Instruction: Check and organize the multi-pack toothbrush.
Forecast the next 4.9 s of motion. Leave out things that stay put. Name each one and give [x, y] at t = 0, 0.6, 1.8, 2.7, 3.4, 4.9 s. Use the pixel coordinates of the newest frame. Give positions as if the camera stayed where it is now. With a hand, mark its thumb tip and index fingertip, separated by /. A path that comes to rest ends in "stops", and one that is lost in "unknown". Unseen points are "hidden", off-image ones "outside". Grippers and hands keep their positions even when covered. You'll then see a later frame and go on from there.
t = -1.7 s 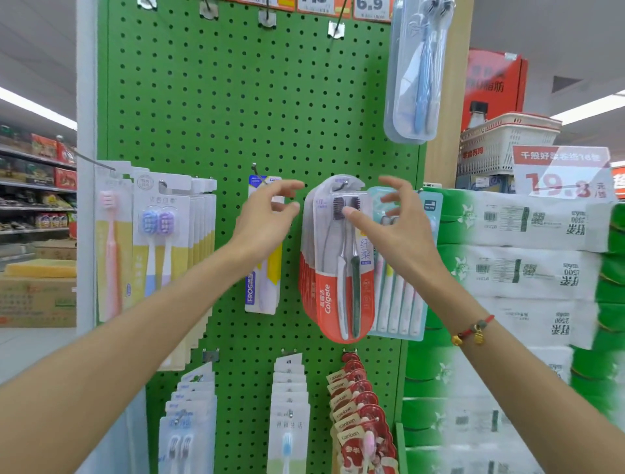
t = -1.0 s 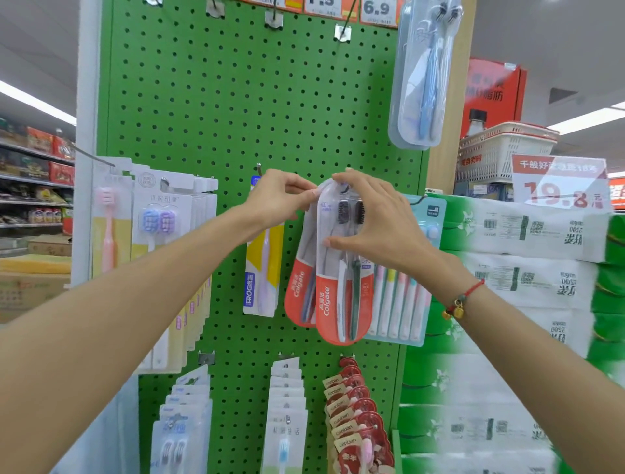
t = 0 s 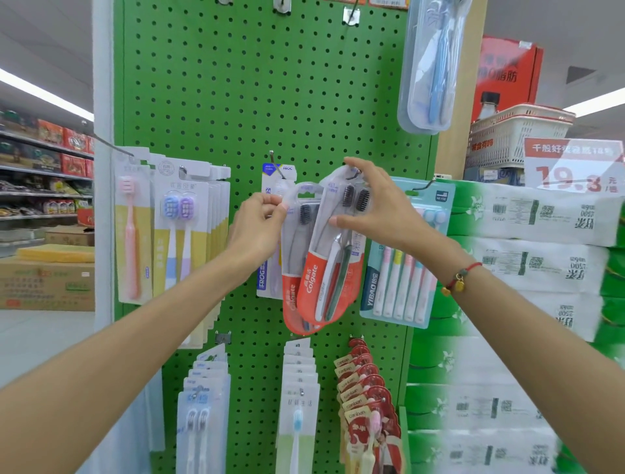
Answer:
Colgate twin pack, white and green toothbrushes: [335, 249] [346, 263] [317, 400] stops
Colgate twin pack, navy and pink toothbrushes: [298, 259] [280, 330] outside outside outside outside
left hand: [283, 198]/[280, 198] [252, 261]/[252, 259] outside outside/[231, 458] outside outside
right hand: [329, 216]/[344, 156] [336, 245]/[347, 212] [269, 461]/[266, 451] outside outside [311, 453]/[312, 452]

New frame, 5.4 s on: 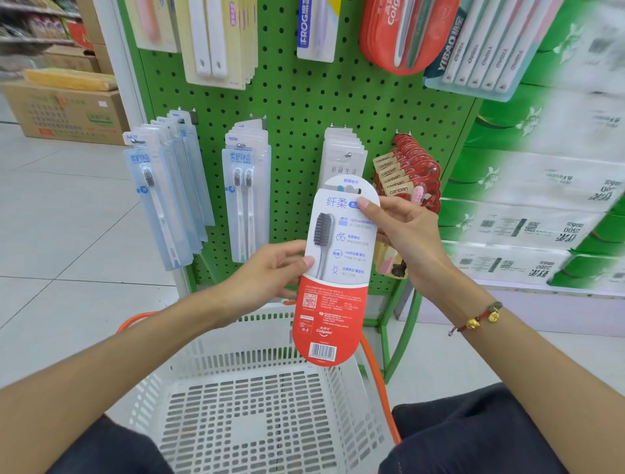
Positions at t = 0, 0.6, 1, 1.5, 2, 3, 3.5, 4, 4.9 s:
Colgate twin pack, white and green toothbrushes: [410, 31] [410, 31] [410, 31] [410, 31] [410, 31] outside outside stops
Colgate twin pack, navy and pink toothbrushes: [336, 271] [305, 214] [306, 202] [354, 113] [392, 1] outside outside outside outside
left hand: [316, 258]/[334, 249] [283, 216]/[295, 204] [293, 202]/[303, 195] [313, 79]/[317, 86] outside outside outside outside outside
right hand: [360, 202]/[359, 200] [324, 237]/[332, 210] [283, 251]/[323, 179] [361, 138]/[317, 108] [421, 4]/[368, 31] outside outside outside outside

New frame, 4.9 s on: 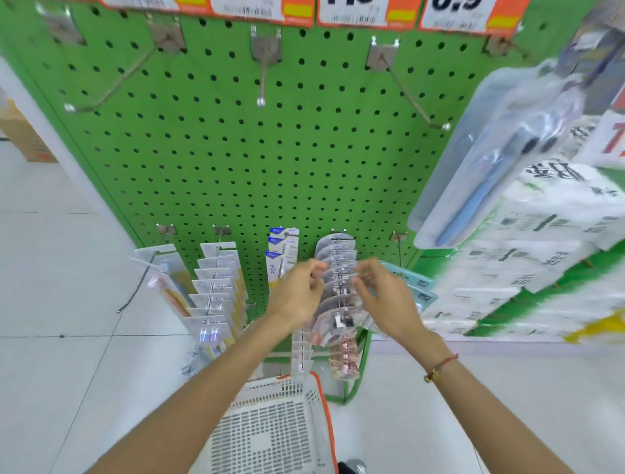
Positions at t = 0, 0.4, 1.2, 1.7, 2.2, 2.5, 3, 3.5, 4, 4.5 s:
Colgate twin pack, white and green toothbrushes: hidden hidden [297, 311] [285, 311] [268, 312] [259, 301] [252, 287] [244, 276] [304, 307] [316, 321]
left hand: [319, 276]/[325, 261] [329, 281]/[331, 279] [289, 291]/[290, 280] [265, 280]/[267, 258] [254, 304]/[265, 304] [242, 297]/[249, 288] [235, 287]/[247, 282] [227, 258]/[265, 268] [279, 288]/[298, 283] [293, 314]/[297, 293]
right hand: [351, 279]/[352, 274] [350, 282]/[345, 281] [333, 300]/[343, 261] [305, 259]/[303, 252] [258, 281]/[279, 248] [273, 310]/[269, 287] [266, 353]/[271, 290] [246, 362]/[244, 287] [304, 239]/[313, 237] [329, 246]/[327, 246]

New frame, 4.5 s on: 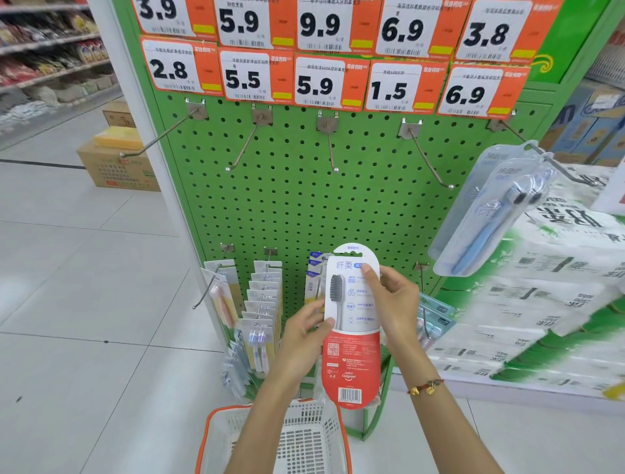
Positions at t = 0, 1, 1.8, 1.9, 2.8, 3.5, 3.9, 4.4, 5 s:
Colgate twin pack, white and green toothbrushes: [352, 324] [330, 311] [371, 303] [363, 302] [350, 266] [351, 305] [343, 307] [349, 304] [366, 308]
left hand: [333, 317]/[338, 301] [320, 308]/[311, 297] [339, 259]/[336, 254] [336, 258]/[329, 250] [322, 256]/[322, 251] [341, 284]/[340, 282] [337, 286]/[338, 283] [334, 285]/[340, 282] [336, 293]/[354, 293]
right hand: [364, 266]/[362, 266] [321, 352]/[337, 303] [392, 313]/[365, 315] [384, 312]/[362, 314] [389, 306]/[379, 295] [380, 312]/[373, 309] [379, 311]/[373, 311] [378, 310]/[372, 309] [381, 309]/[376, 305]

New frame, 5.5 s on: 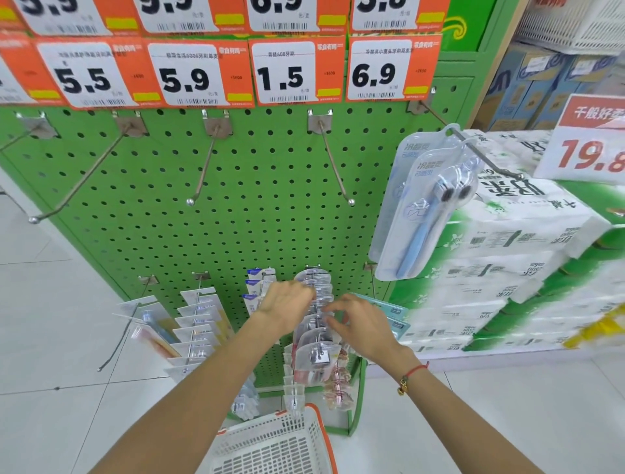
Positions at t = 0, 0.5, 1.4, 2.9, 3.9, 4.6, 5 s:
Colgate twin pack, grey and pale pink toothbrushes: hidden [302, 328] [272, 366] [266, 405] [223, 349] [238, 367] [252, 388]
left hand: [300, 296]/[303, 302] [270, 306]/[289, 307] [250, 350]/[266, 334] [238, 391]/[237, 366] [228, 356]/[231, 343] [204, 350]/[225, 337] [221, 367]/[238, 364]
right hand: [323, 312]/[319, 309] [324, 313]/[319, 313] [267, 374]/[266, 349] [257, 342]/[271, 302] [260, 388]/[252, 363] [241, 359]/[263, 311] [259, 321]/[263, 315]

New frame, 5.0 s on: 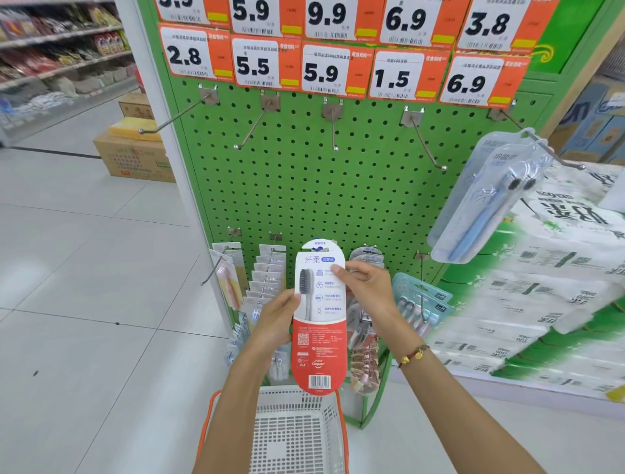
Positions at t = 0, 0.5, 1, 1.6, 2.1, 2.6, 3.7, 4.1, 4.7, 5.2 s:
Colgate twin pack, grey and pale pink toothbrushes: [320, 317] [317, 309] [292, 295] [334, 299] [353, 286] [353, 240] [346, 282] [354, 282] [364, 292] [364, 292]
left hand: [301, 294]/[312, 296] [299, 296]/[305, 286] [273, 290]/[275, 281] [300, 267]/[307, 269] [341, 243]/[336, 235] [330, 214]/[331, 210] [346, 259]/[346, 257] [356, 266]/[349, 265] [352, 256]/[362, 252] [357, 262]/[354, 264]
right hand: [334, 267]/[335, 266] [324, 291]/[329, 278] [311, 342]/[309, 293] [335, 343]/[331, 298] [364, 300]/[349, 311] [381, 259]/[375, 253] [374, 284]/[377, 280] [376, 286]/[376, 286] [376, 285]/[374, 274] [377, 283]/[368, 270]

